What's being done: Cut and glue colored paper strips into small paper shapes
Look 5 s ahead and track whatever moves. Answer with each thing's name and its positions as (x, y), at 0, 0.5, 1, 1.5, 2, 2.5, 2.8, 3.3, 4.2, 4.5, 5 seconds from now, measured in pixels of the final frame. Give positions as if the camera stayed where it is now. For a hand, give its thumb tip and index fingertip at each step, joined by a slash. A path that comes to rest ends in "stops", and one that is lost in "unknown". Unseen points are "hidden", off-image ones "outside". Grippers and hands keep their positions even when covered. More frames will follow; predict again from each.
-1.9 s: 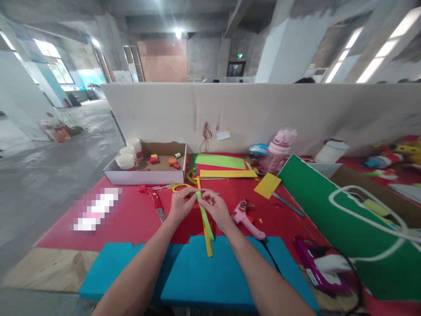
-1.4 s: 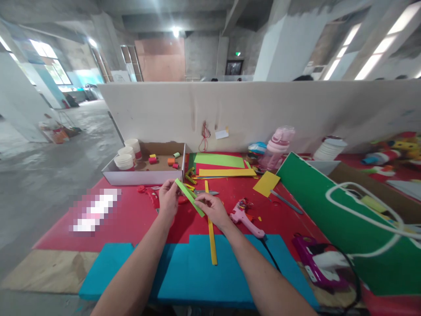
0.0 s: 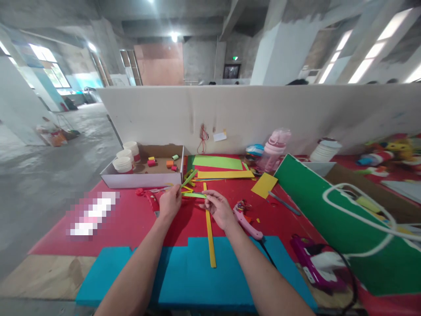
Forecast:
light green paper strip: (187, 192) (196, 191) (201, 193) (203, 195) (202, 199) (203, 200) (203, 200) (201, 196) (186, 193) (187, 198) (189, 200)
left hand: (179, 191)/(182, 189) (181, 196)/(187, 190) (184, 198)/(191, 193) (190, 203)/(196, 201) (194, 205)/(198, 201) (202, 206)/(203, 202) (204, 207)/(203, 204) (194, 199)/(195, 201) (198, 196)/(203, 197) (184, 186)/(191, 188) (181, 185)/(187, 189)
right hand: (207, 196)/(204, 193) (210, 191)/(208, 190) (212, 191)/(213, 193) (214, 190)/(216, 192) (216, 188)/(219, 185) (208, 192)/(210, 189) (208, 193)/(210, 189) (204, 199)/(202, 194) (196, 202)/(193, 209) (194, 204)/(190, 208) (195, 206)/(192, 212)

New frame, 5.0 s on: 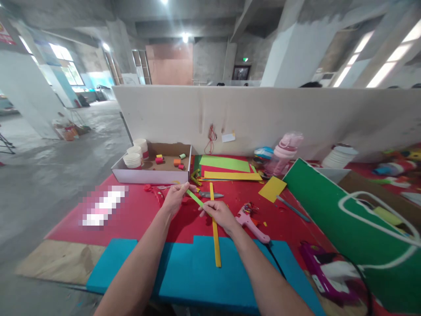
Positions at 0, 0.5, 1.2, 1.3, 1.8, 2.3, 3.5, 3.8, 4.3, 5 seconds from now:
light green paper strip: (196, 198) (206, 198) (208, 194) (211, 193) (236, 186) (239, 185) (236, 185) (231, 186) (228, 190) (184, 192)
red and yellow handled scissors: (203, 195) (203, 195) (196, 193) (198, 193) (197, 193) (223, 201) (222, 204) (223, 201) (202, 186) (207, 198)
left hand: (189, 183)/(195, 188) (204, 191)/(210, 192) (187, 186)/(191, 183) (187, 195)/(195, 188) (187, 202)/(191, 193) (209, 212)/(216, 214) (206, 214)/(217, 211) (205, 207)/(213, 213) (197, 197)/(197, 183) (183, 185)/(185, 185)
right hand: (202, 204)/(199, 210) (204, 200)/(200, 195) (211, 195)/(207, 200) (214, 193)/(209, 199) (231, 187)/(229, 191) (235, 185)/(232, 190) (235, 185)/(230, 191) (229, 186)/(225, 193) (224, 189)/(217, 196) (190, 186)/(188, 193)

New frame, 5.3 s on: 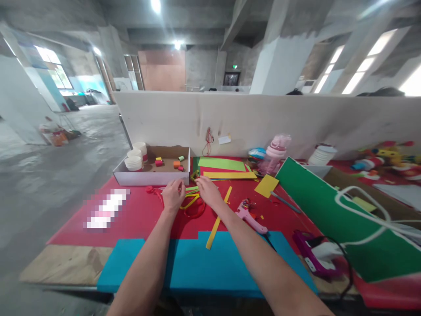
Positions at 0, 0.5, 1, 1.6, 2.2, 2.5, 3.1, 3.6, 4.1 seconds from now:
light green paper strip: (191, 190) (204, 186) stops
yellow paper strip: (218, 219) (219, 216) (196, 201) (199, 194) (215, 194) (215, 194) (208, 203) (208, 205) (207, 209)
left hand: (183, 184)/(185, 184) (188, 187)/(189, 189) (197, 184)/(203, 184) (199, 185)/(204, 188) (216, 201)/(218, 206) (211, 199)/(212, 204) (208, 192)/(205, 194) (211, 196)/(207, 197) (212, 197)/(207, 192)
right hand: (199, 183)/(195, 183) (215, 222)/(213, 225) (199, 209)/(195, 208) (205, 200)/(206, 201) (213, 193)/(213, 196) (213, 194)/(214, 196) (212, 194)/(210, 196) (209, 197)/(207, 197) (211, 195)/(209, 191)

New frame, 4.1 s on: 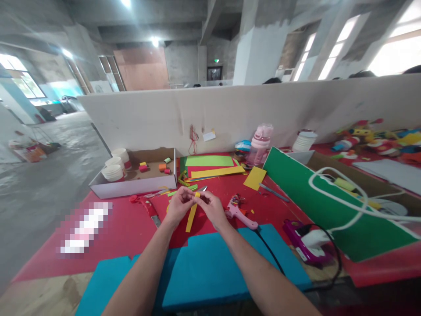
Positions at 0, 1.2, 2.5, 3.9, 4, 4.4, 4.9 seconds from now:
yellow paper strip: (193, 213) (193, 216) (209, 199) (206, 192) (204, 194) (190, 216) (195, 209)
left hand: (197, 199)/(192, 194) (198, 200)/(194, 196) (199, 203)/(203, 202) (198, 199)/(198, 198) (199, 201)/(199, 200) (198, 204)/(199, 208) (201, 208)/(198, 210)
right hand: (196, 197)/(194, 194) (197, 196)/(195, 198) (219, 184)/(220, 185) (219, 182)/(217, 184) (212, 185)/(211, 188) (195, 196)/(194, 199) (204, 190)/(203, 193)

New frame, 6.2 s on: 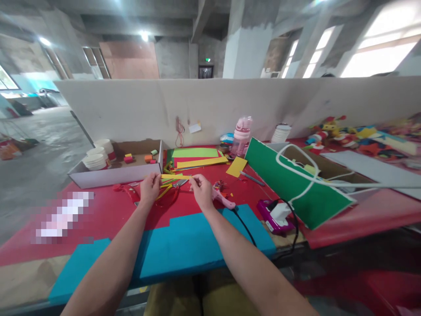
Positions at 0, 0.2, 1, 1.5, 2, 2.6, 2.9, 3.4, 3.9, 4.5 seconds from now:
yellow paper strip: (175, 176) (174, 171) (178, 173) (184, 175) (185, 177) (204, 193) (206, 197) (190, 184) (195, 184) (206, 185)
pink hot glue gun: (222, 197) (212, 196) (222, 179) (212, 183) (221, 182) (225, 184) stops
left hand: (160, 176)/(161, 182) (158, 176)/(159, 181) (162, 177)/(163, 182) (168, 179)/(169, 183) (169, 179)/(170, 183) (177, 187)/(182, 186) (177, 188)/(182, 186) (161, 175)/(163, 180) (168, 194)/(170, 186) (180, 192)/(189, 186)
right hand: (191, 178)/(190, 181) (206, 193)/(206, 193) (225, 183)/(228, 181) (210, 181)/(211, 179) (230, 189)/(228, 183) (180, 186)/(175, 178) (186, 192)/(176, 179) (190, 182)/(186, 185) (192, 177)/(193, 179) (204, 167)/(203, 173)

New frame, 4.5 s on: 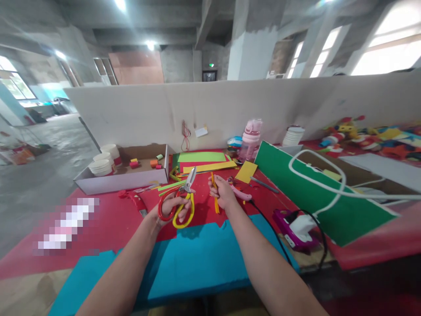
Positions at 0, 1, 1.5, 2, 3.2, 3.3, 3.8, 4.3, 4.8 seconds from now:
red and yellow handled scissors: (184, 192) (188, 202) (188, 201) (188, 202) (187, 199) (186, 197) (187, 198) (179, 187) (183, 197)
left hand: (188, 200)/(196, 194) (188, 209)/(199, 213) (188, 209)/(201, 205) (189, 209)/(200, 212) (187, 206)/(194, 214) (186, 204)/(195, 212) (188, 205)/(199, 207) (184, 194)/(191, 188) (181, 204)/(183, 198)
right hand: (212, 173)/(211, 178) (208, 182)/(204, 176) (208, 183)/(204, 176) (211, 180)/(205, 174) (204, 180)/(203, 176) (202, 181)/(201, 176) (203, 179)/(201, 182) (204, 179)/(204, 182) (206, 179)/(205, 179)

